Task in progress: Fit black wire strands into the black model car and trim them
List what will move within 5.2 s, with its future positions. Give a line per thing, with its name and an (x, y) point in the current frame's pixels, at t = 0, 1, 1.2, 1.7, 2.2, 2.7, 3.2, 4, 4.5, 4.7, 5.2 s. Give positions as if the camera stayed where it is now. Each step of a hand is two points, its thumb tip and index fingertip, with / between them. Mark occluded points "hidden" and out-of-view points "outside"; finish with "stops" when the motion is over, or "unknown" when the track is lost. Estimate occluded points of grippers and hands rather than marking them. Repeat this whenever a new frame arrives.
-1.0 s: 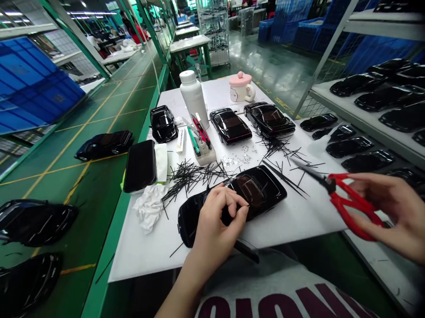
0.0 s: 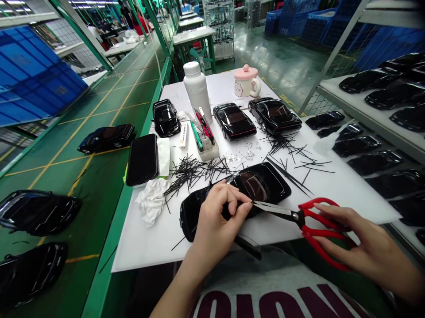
red-handled scissors: (310, 223) hidden hidden (328, 185) stops
translucent white glue bottle: (326, 143) (326, 143) (326, 143) (330, 139) (325, 246) (267, 247) (269, 246) (273, 247) (294, 246) (376, 203) (327, 146)
left hand: (246, 202)/(230, 218) (246, 203)/(230, 218) (245, 204)/(230, 219) (239, 201)/(229, 216) (239, 205)/(226, 216) (237, 206)/(231, 219) (236, 207)/(232, 219) (235, 206)/(232, 218) (237, 207)/(230, 218) (234, 204)/(226, 216) (239, 208)/(237, 219)

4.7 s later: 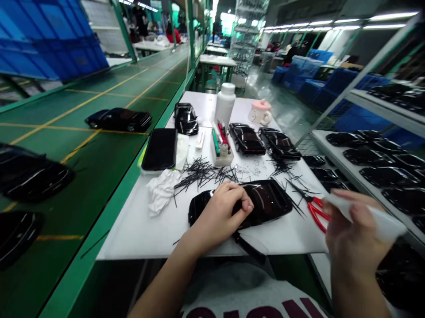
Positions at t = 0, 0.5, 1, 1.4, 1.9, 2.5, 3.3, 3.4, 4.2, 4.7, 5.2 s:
translucent white glue bottle: (369, 216) (322, 179) (323, 182) stops
black tweezers: (296, 193) (296, 193) (296, 184) (340, 206) (336, 207) (333, 218) (282, 238) (280, 238) (268, 236) (267, 234) (271, 231)
left hand: (251, 204)/(244, 212) (254, 209)/(254, 216) (259, 209)/(258, 216) (262, 208)/(259, 215) (263, 209)/(260, 216) (263, 211)/(255, 217) (225, 199)/(220, 207) stops
right hand: (342, 201)/(331, 194) (316, 181)/(318, 178) (295, 201)/(298, 203) (297, 212)/(306, 211) (296, 212)/(302, 210) (293, 223)/(301, 222) (267, 240)/(271, 236) (267, 240)/(270, 236) (267, 235)/(271, 233) (269, 232)/(272, 229) (267, 234)/(265, 231)

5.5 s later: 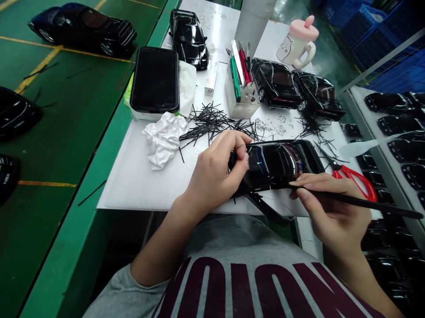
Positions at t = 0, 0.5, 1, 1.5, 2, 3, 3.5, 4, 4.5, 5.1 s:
black tweezers: (349, 200) (336, 197) (333, 188) (423, 186) (394, 149) (351, 186) (351, 186) (351, 186) hidden hidden
thin metal pick: hidden hidden hidden hidden hidden (250, 67) (335, 58) (313, 183) (298, 185) (311, 183)
left hand: (242, 156)/(242, 165) (242, 155)/(242, 164) (242, 156)/(242, 163) (242, 155)/(239, 162) (240, 151)/(236, 158) (234, 155)/(232, 162) (238, 155)/(235, 163) (241, 157)/(241, 164) stops
right hand: (295, 193)/(304, 192) (288, 193)/(293, 192) (286, 188)/(287, 187) (298, 181)/(302, 183) (334, 166)/(341, 174) (239, 70)/(240, 76) outside/(379, 53) (352, 174)/(340, 191) (320, 179)/(314, 192) (335, 181)/(331, 197)

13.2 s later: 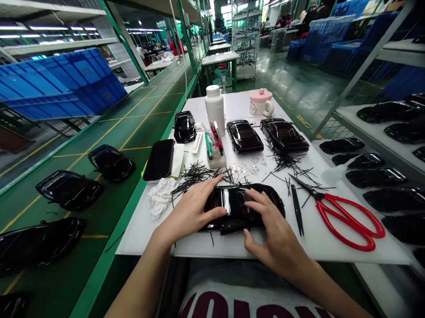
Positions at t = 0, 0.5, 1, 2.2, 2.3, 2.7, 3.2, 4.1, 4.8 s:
black tweezers: (297, 208) (297, 208) (297, 208) (297, 194) (304, 187) (316, 198) (349, 250) (314, 255) (320, 250)
left hand: (228, 208)/(223, 176) (214, 209)/(211, 183) (204, 214)/(204, 192) (212, 223)/(207, 192) (210, 220)/(206, 193) (210, 217)/(206, 192) (220, 218)/(221, 191) (235, 223)/(239, 225) (251, 236)/(249, 231)
right hand: (251, 229)/(244, 208) (238, 185)/(233, 188) (235, 181)/(230, 183) (300, 206)/(300, 198) (305, 200)/(303, 185) (305, 200)/(304, 198) (323, 238)/(332, 246) (302, 260)/(318, 269) (290, 253)/(300, 255)

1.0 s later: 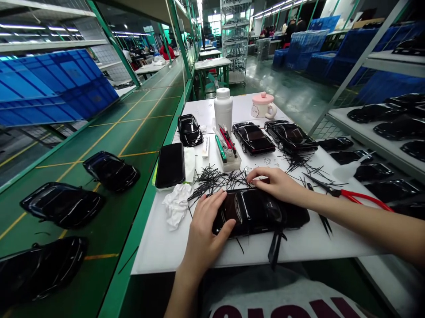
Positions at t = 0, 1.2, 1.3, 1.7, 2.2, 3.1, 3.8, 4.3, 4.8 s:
black model car: (258, 212) (253, 207) (252, 207) (252, 207) (265, 204) stops
black tweezers: (322, 216) (317, 190) (326, 183) (342, 192) (403, 239) (370, 247) (375, 242) (336, 228) (318, 243)
left hand: (231, 218)/(228, 194) (239, 227)/(232, 194) (236, 224)/(231, 195) (236, 221)/(231, 194) (260, 219)/(262, 191) (276, 223)/(284, 225) (296, 235)/(294, 231) (227, 238)/(230, 238) (218, 230)/(210, 213)
right hand: (255, 181)/(249, 184) (322, 202)/(319, 194) (328, 195)/(322, 181) (329, 195)/(328, 193) (368, 230)/(385, 237) (355, 254)/(384, 261) (341, 248)/(357, 249) (302, 239)/(309, 233) (285, 238)/(279, 240)

